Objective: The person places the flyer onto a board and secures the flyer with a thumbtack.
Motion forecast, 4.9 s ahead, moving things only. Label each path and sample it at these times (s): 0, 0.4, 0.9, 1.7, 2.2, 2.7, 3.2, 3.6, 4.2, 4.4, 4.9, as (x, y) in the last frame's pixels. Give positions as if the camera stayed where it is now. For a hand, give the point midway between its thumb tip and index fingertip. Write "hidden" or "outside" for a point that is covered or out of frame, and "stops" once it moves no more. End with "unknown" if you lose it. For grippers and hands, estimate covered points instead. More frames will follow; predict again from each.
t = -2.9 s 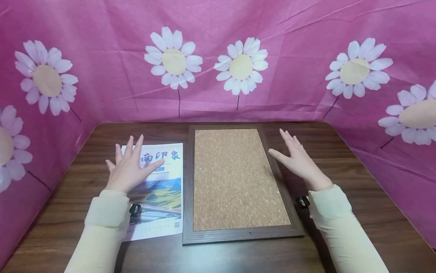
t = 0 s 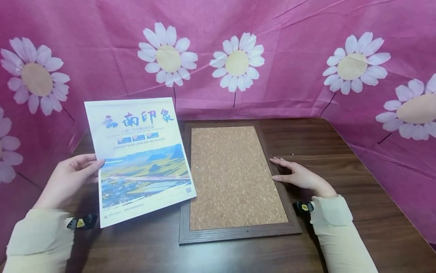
printed landscape flyer: (140, 160) (161, 149) (184, 146) (212, 161) (226, 167) (226, 170) (229, 173) stops
left hand: (105, 160) (127, 152) (151, 150) (180, 159) (193, 165) (197, 165) (201, 169) (200, 166) (203, 171) stops

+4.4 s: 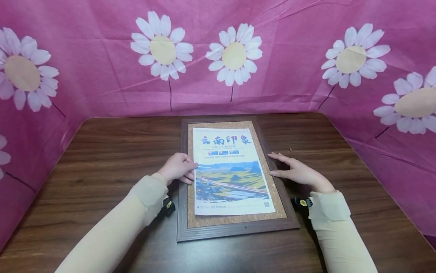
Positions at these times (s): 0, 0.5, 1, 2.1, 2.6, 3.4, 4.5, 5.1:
small thumbtack: (290, 150) (290, 150) hidden (290, 149) (290, 151) (288, 151) (261, 130) (235, 120)
left hand: (200, 168) (199, 168) (195, 165) (187, 165) stops

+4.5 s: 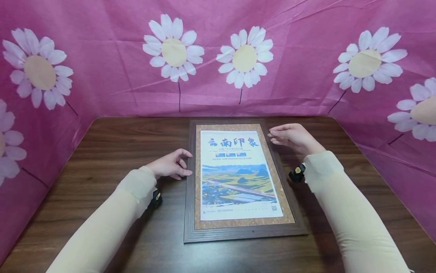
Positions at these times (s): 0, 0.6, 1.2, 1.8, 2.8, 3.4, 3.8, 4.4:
small thumbtack: (269, 133) (243, 122) (226, 133) stops
right hand: (276, 132) (249, 121) (230, 131) (230, 133) (230, 134) (232, 134) (232, 134) (238, 118)

